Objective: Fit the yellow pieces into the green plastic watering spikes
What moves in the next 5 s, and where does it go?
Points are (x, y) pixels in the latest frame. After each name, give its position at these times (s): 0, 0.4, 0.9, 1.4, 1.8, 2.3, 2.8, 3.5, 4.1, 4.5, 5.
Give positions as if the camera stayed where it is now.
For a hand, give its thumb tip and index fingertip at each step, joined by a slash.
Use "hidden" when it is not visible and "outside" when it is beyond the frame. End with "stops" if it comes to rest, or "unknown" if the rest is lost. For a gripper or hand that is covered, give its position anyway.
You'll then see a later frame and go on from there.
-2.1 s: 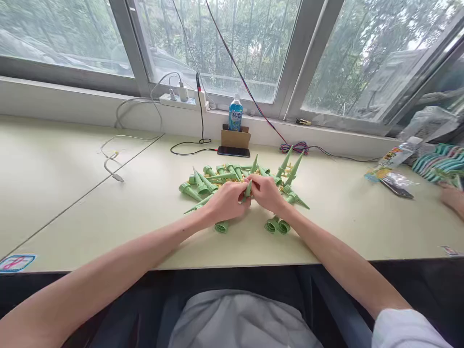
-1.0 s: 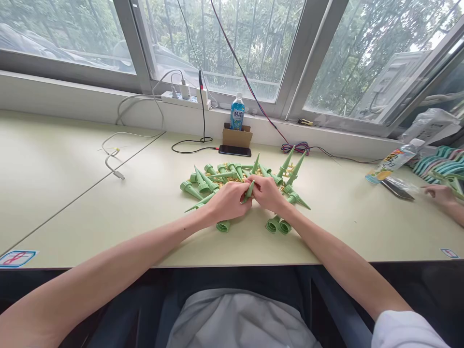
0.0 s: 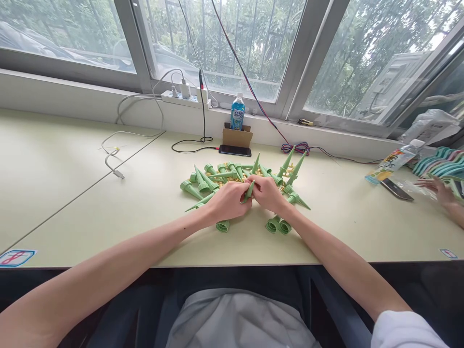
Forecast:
green plastic watering spike: (250, 190) (250, 191) (250, 191) (249, 190) (249, 190) (250, 188) (251, 188) (250, 185) (247, 181) stops
left hand: (247, 199)/(243, 201) (247, 200)/(242, 202) (247, 200)/(242, 202) (245, 199)/(242, 201) (245, 198)/(242, 200) (246, 194)/(242, 197) (248, 192)/(244, 197) (249, 190)/(245, 195) (247, 185)/(240, 191) stops
right hand: (253, 184)/(251, 192) (253, 185)/(251, 192) (253, 185)/(251, 192) (252, 184)/(252, 191) (251, 181)/(251, 190) (251, 178)/(253, 188) (251, 175)/(255, 187) (251, 173)/(252, 184) (250, 173)/(257, 186) (250, 172)/(250, 181) (250, 171)/(258, 184)

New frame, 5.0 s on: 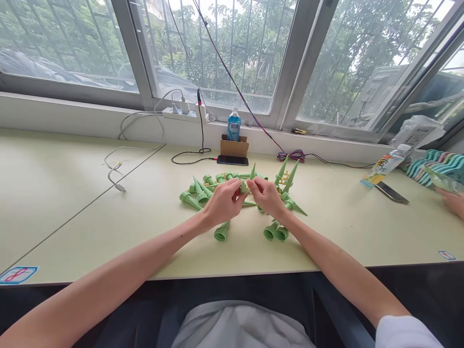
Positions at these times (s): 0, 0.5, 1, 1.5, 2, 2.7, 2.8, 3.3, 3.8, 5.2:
green plastic watering spike: (244, 188) (246, 189) (246, 190) (246, 190) (247, 191) (249, 196) (249, 196) (246, 196) (245, 195) (243, 188)
left hand: (247, 194)/(240, 199) (245, 195)/(243, 200) (246, 196)/(250, 198) (244, 192)/(250, 189) (243, 195)/(250, 185) (249, 191)/(251, 187) (249, 191)/(252, 187) (248, 191)/(249, 181) stops

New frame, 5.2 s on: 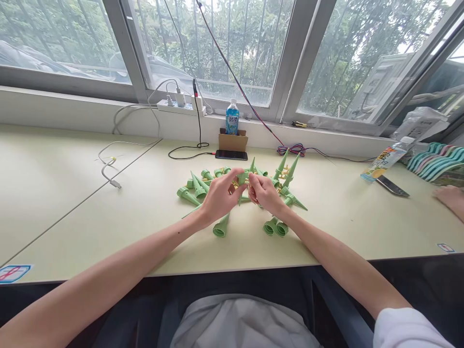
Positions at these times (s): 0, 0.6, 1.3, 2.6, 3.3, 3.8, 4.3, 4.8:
left hand: (247, 186)/(246, 177) (241, 170)/(236, 175) (238, 166)/(236, 197) (240, 169)/(240, 196) (243, 171)/(242, 197) (247, 176)/(242, 192) (248, 181)/(243, 190) (250, 185)/(244, 191)

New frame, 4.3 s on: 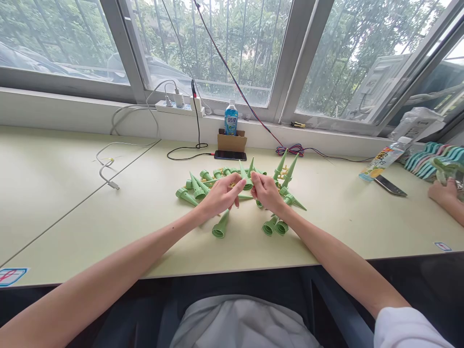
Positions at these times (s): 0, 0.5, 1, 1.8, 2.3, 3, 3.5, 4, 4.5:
left hand: (247, 182)/(242, 191) (249, 186)/(243, 191) (251, 192)/(243, 195) stops

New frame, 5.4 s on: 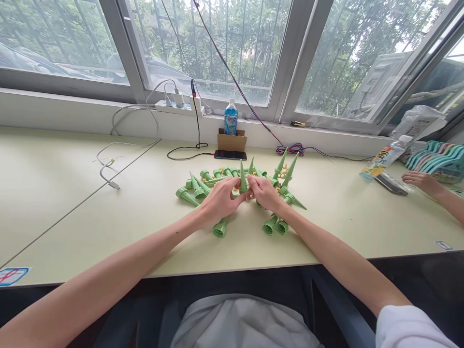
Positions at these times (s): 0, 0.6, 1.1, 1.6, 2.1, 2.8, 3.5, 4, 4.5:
left hand: (248, 194)/(240, 194) (247, 195)/(240, 195) (247, 196)/(240, 197) (248, 197)/(244, 197) (247, 196)/(248, 193) (247, 186)/(246, 187) (247, 188)/(251, 184) (246, 183)/(245, 180) (246, 178)/(238, 178)
right hand: (247, 175)/(251, 193) (245, 176)/(250, 194) (245, 177)/(251, 195) (246, 177)/(251, 201) (245, 176)/(253, 203) (247, 175)/(250, 195) (246, 175)/(252, 193) (247, 173)/(252, 190) (251, 171)/(254, 186)

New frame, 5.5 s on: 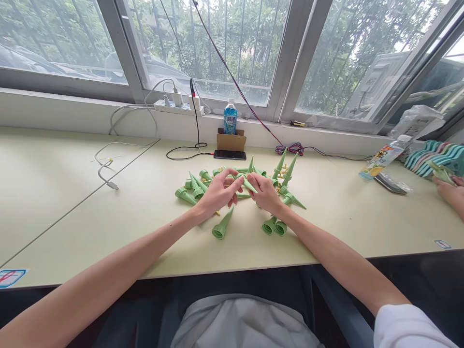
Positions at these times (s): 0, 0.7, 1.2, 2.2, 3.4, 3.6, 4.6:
green plastic watering spike: (248, 185) (248, 191) (248, 193) (249, 196) stops
left hand: (248, 178)/(241, 178) (248, 183)/(243, 179) (249, 184)/(245, 180) (247, 187)/(246, 182) (247, 188)/(245, 186) (247, 189)/(245, 190) (250, 187)/(247, 179)

